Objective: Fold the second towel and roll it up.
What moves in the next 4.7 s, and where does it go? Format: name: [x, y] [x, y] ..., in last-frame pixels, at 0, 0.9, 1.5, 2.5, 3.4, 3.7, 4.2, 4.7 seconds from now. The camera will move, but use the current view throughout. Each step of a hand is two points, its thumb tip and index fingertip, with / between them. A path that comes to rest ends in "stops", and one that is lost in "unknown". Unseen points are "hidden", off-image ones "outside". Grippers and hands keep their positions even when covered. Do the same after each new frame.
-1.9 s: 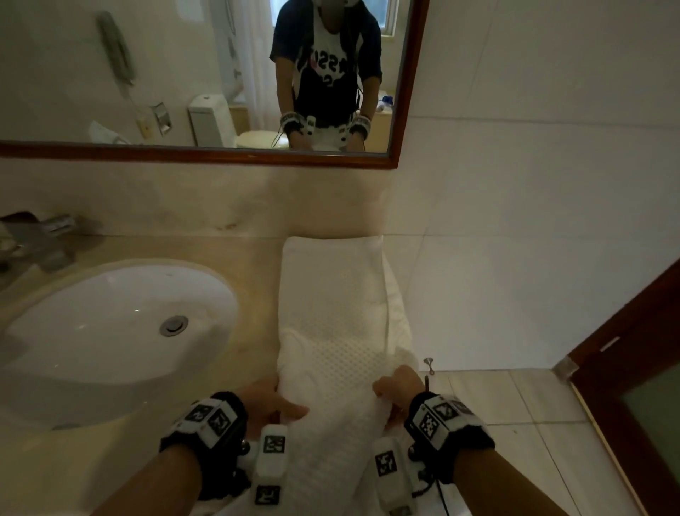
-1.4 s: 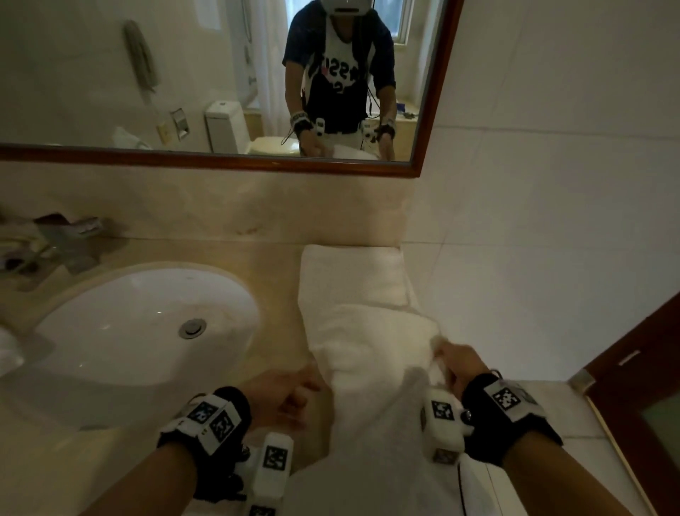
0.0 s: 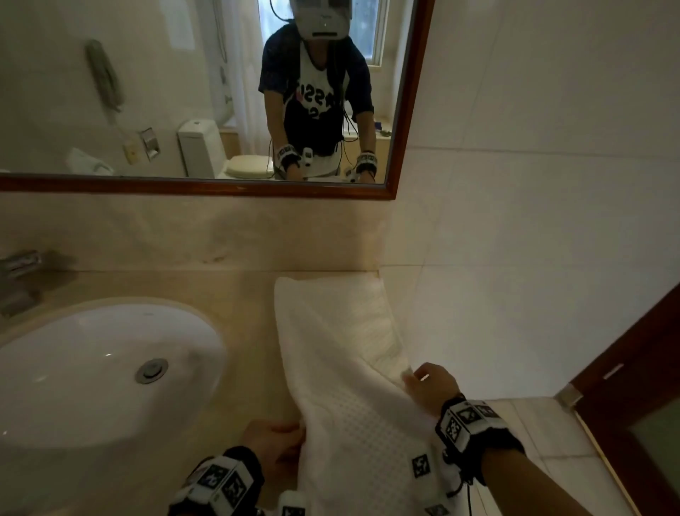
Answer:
white textured towel: [351, 399] [347, 396] [321, 450] [309, 474] [311, 460] [302, 457] [294, 461] [286, 472]
left hand: [310, 435]/[312, 438] [296, 368]/[298, 353] [280, 458]/[272, 385] outside/[262, 458] [263, 403]/[287, 375] [266, 393]/[289, 366] [256, 426]/[280, 364] [230, 440]/[261, 378]
right hand: [403, 369]/[415, 383] [417, 339]/[413, 351] [377, 429]/[404, 443] [358, 507]/[354, 485] [381, 390]/[405, 351] [336, 467]/[322, 452] [332, 449]/[326, 422] outside

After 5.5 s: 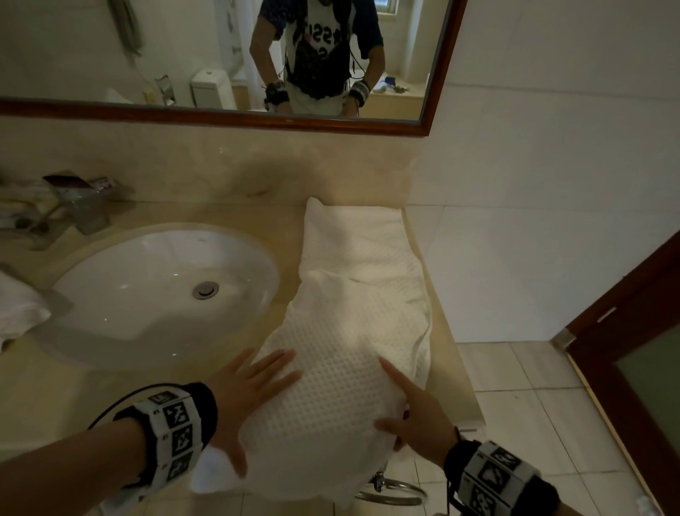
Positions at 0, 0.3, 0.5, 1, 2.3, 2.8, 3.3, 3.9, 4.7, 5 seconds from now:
white textured towel: [345, 356] [352, 357] [354, 343] [346, 302] [350, 250] [348, 255] [341, 254] [337, 258] [329, 256] [330, 253]
left hand: [252, 473]/[302, 365] [276, 479]/[306, 405] [316, 387]/[333, 329] [349, 342]/[333, 321] [333, 213]/[333, 201] [327, 215]/[323, 203] [301, 230]/[307, 222] [311, 230]/[314, 222] [311, 252]/[317, 228] [325, 231]/[327, 210]
right hand: [374, 428]/[377, 354] [400, 420]/[416, 361] [413, 382]/[419, 332] [362, 325]/[363, 281] [400, 213]/[386, 210] [378, 219]/[376, 208] [374, 216]/[364, 200] [356, 227]/[344, 219] [350, 245]/[347, 244] [342, 240]/[333, 219]

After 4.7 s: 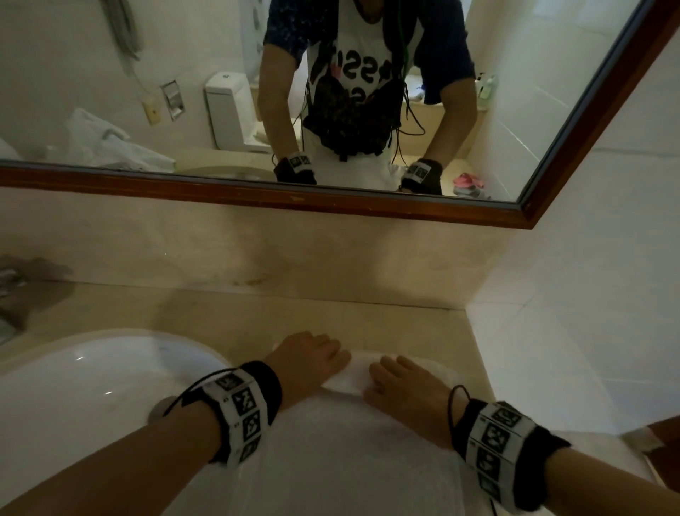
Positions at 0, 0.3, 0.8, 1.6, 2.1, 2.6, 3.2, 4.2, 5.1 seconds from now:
white textured towel: [351, 431] [352, 424] [358, 440] [344, 446] [340, 459] [349, 450] [353, 448] [353, 477] outside
left hand: [320, 413]/[332, 370] [345, 384]/[352, 333] [336, 442]/[333, 400] [318, 459]/[332, 395] [314, 476]/[332, 400] [327, 460]/[342, 393] [334, 457]/[346, 381] [309, 501]/[350, 404] outside
right hand: [387, 409]/[381, 405] [373, 398]/[360, 346] [365, 434]/[366, 365] [379, 485]/[366, 416] [379, 508]/[360, 421] [394, 510]/[368, 411] [372, 487]/[354, 383] outside/[354, 405] outside

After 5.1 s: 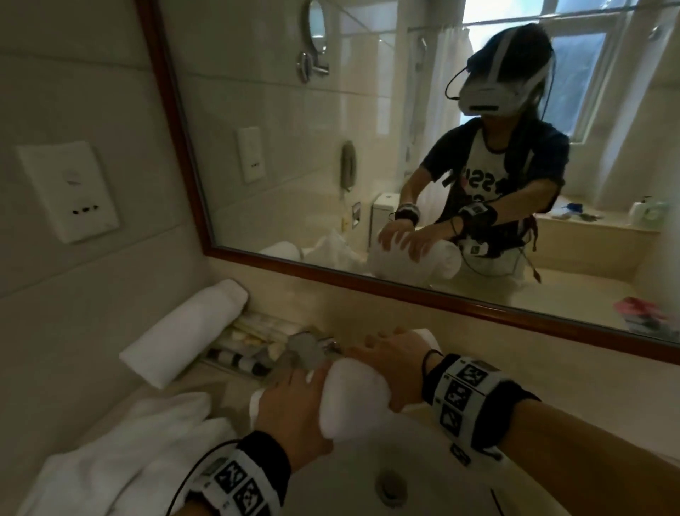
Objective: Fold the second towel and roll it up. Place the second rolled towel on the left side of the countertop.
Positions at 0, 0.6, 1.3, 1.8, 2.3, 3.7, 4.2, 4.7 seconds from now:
white textured towel: [351, 396] [231, 350] [226, 338] [220, 337] [228, 334] stops
white textured towel: [133, 457] [133, 457] [133, 457] [133, 457] [125, 480] [227, 495] outside outside
left hand: [339, 423]/[331, 349] [214, 363]/[192, 320] [223, 382]/[203, 315] [182, 398]/[191, 334] [109, 485]/[140, 423] [235, 481]/[264, 426] [494, 469]/[485, 437] outside
right hand: [381, 402]/[344, 346] [232, 329]/[213, 309] [220, 345]/[205, 296] [192, 380]/[194, 324] [176, 494]/[179, 432] [259, 493]/[274, 385] outside/[670, 438] outside

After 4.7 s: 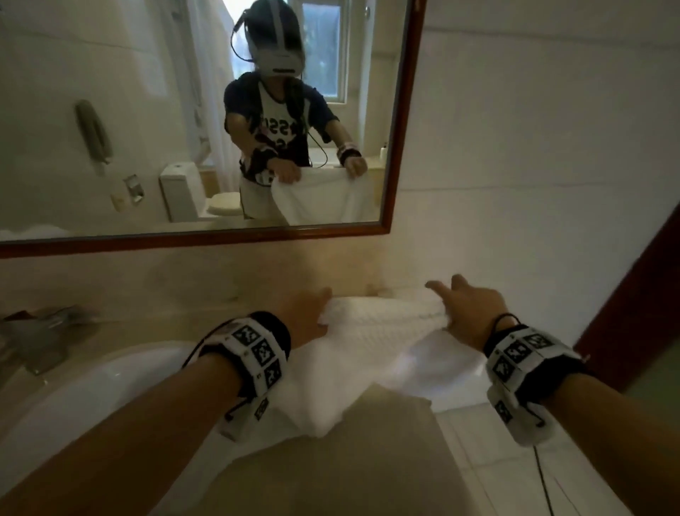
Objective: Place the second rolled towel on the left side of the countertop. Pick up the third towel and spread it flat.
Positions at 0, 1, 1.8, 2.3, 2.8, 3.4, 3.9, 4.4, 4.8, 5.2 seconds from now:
white textured towel: [345, 362] outside [263, 488] [256, 470] [346, 424] [327, 394] [323, 375] stops
left hand: [328, 318]/[330, 303] outside [267, 459]/[259, 421] [226, 457]/[214, 458] [284, 440]/[263, 442] [283, 408]/[284, 387] [310, 394]/[292, 361] [312, 398]/[298, 359] [300, 367]/[303, 377] [288, 349]/[288, 328]
right hand: [443, 320]/[427, 281] outside [272, 444]/[242, 409] [290, 439]/[270, 423] [423, 406]/[433, 397] [326, 367]/[323, 346] [330, 348]/[338, 319] [330, 365]/[335, 330] [336, 378]/[340, 347] [329, 380]/[328, 342]

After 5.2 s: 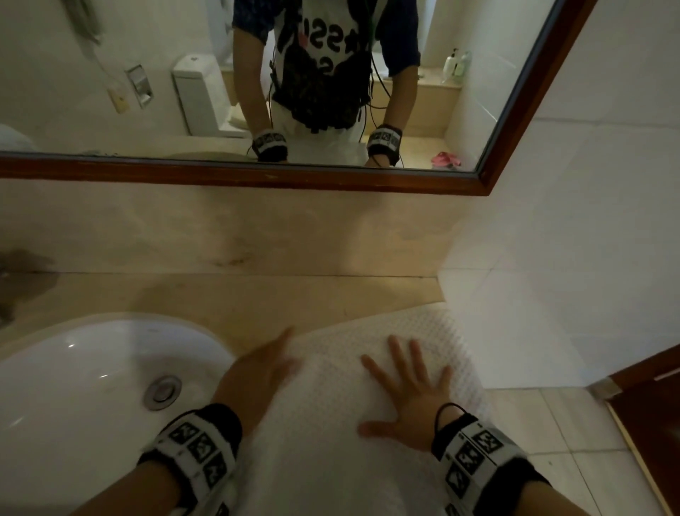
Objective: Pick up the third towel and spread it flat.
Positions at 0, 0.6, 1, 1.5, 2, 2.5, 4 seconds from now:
white textured towel: [345, 410] [333, 415] [318, 405] [311, 382] [264, 362] [323, 351] [365, 344]
left hand: [303, 362]/[306, 325] [273, 367]/[286, 347] [287, 331]/[268, 335] [257, 326]/[234, 296] [152, 278]/[132, 278] [308, 250]/[307, 262] [327, 313]/[325, 285]
right hand: [361, 434]/[362, 353] [328, 457]/[320, 368] [320, 455]/[312, 367] [324, 428]/[327, 348] [253, 403]/[267, 334] [334, 411]/[334, 336] [403, 295]/[394, 275]

